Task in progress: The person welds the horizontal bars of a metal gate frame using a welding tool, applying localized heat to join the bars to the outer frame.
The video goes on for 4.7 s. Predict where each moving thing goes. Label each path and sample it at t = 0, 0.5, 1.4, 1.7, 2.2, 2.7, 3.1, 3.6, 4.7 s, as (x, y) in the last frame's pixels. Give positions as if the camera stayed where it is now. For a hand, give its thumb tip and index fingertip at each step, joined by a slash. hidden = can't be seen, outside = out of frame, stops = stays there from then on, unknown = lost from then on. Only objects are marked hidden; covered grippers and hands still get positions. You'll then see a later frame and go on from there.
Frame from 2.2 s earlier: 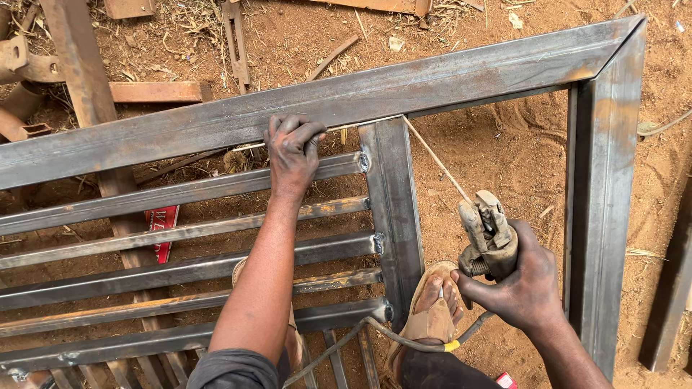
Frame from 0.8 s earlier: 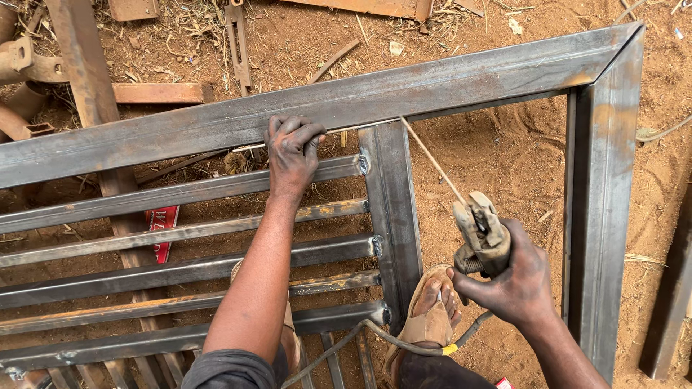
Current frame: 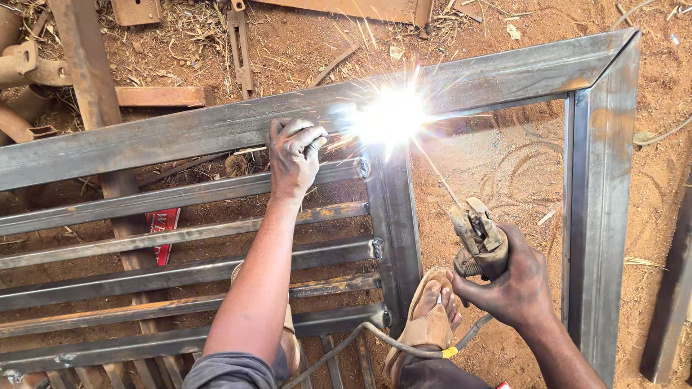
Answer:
welding electrode holder with electrode and cable: (482, 241) (484, 243) (485, 241) (479, 242) (478, 239) (479, 245) (477, 242) (486, 253) (471, 261)
thin filler rod: (321, 135) (321, 134) (318, 137) (319, 137) (316, 137) (321, 133) (321, 136) (328, 140) (340, 146)
left hand: (325, 139)/(324, 134) (322, 139)/(322, 133) (324, 143)/(321, 136) (324, 142)/(321, 136) (321, 141)/(319, 137) (316, 140)/(313, 134) (303, 146)/(296, 140) (309, 143)/(306, 153) (311, 151)/(313, 153)
right hand: (454, 273)/(483, 231) (458, 275)/(485, 237) (458, 270)/(487, 230) (456, 272)/(482, 234) (455, 268)/(480, 233) (453, 272)/(479, 233) (452, 271)/(477, 231) (458, 281)/(484, 240) (454, 291)/(475, 245)

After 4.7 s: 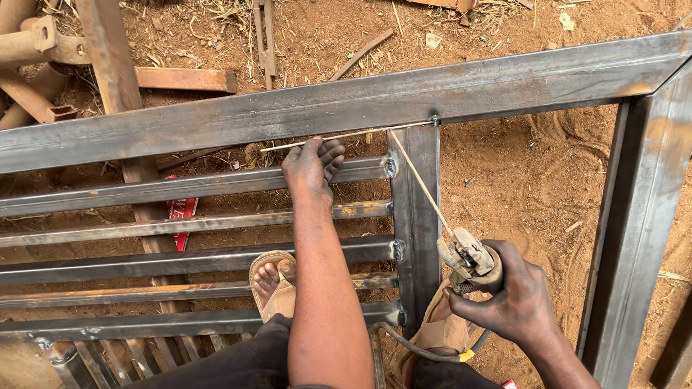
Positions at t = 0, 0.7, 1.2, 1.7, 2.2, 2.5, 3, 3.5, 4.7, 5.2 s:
welding electrode holder with electrode and cable: (474, 263) (472, 262) (472, 260) (470, 257) (468, 253) (467, 252) (467, 250) (478, 247) (475, 235) (445, 232)
thin filler rod: (346, 135) (345, 137) (342, 139) (339, 143) (325, 149) (324, 154) (326, 157) (356, 162) (257, 93) (235, 136)
left hand: (316, 139)/(318, 141) (318, 143)/(318, 145) (318, 144)/(315, 150) (315, 148)/(315, 152) (316, 152)/(316, 158) (317, 157)/(316, 163) (322, 158)/(318, 165) (362, 153)/(358, 161) (192, 120)/(229, 122) (222, 173)/(216, 171)
right hand: (454, 291)/(479, 246) (452, 291)/(476, 250) (450, 290)/(476, 247) (448, 287)/(473, 244) (445, 283)/(474, 245) (447, 283)/(473, 243) (445, 282)/(470, 240) (451, 275)/(483, 237) (443, 262)/(479, 223) (423, 259)/(448, 220)

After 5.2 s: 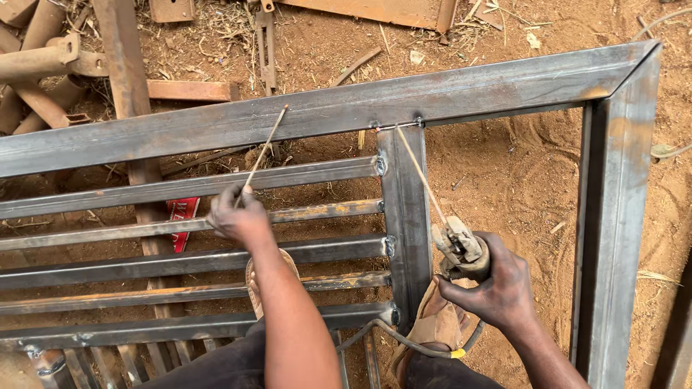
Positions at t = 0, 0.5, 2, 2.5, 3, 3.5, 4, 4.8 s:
welding electrode holder with electrode and cable: (463, 251) (469, 248) outside outside outside (452, 354) (428, 281) (425, 274)
thin filler rod: (262, 155) (269, 140) (306, 162) stops
left hand: (248, 189)/(242, 187) (250, 175)/(244, 170) outside outside outside outside/(405, 337) (367, 270)/(376, 241) (361, 259)/(368, 235)
right hand: (441, 277)/(466, 239) (444, 274)/(470, 237) outside outside outside (409, 388)/(439, 366) (403, 285)/(413, 289) (401, 279)/(406, 285)

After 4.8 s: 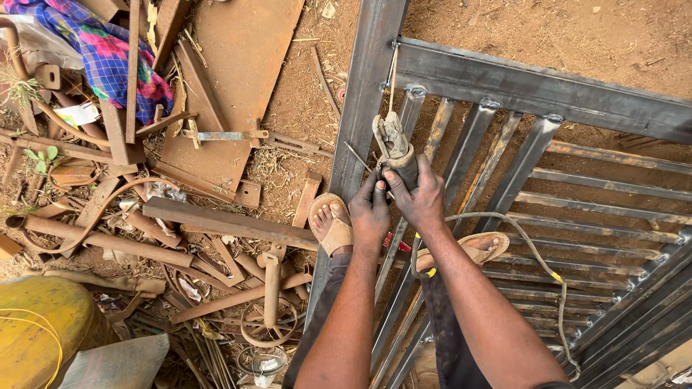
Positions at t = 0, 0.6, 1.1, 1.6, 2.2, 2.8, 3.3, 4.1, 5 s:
welding electrode holder with electrode and cable: (397, 151) (396, 150) (395, 149) (403, 146) (375, 150) (393, 150) stops
left hand: (381, 181)/(376, 168) (381, 181)/(376, 168) (382, 180)/(376, 168) (387, 179)/(379, 163) (382, 175)/(388, 166) (390, 179)/(388, 169) (390, 179)/(389, 168) (391, 182)/(389, 172) (392, 184)/(389, 175)

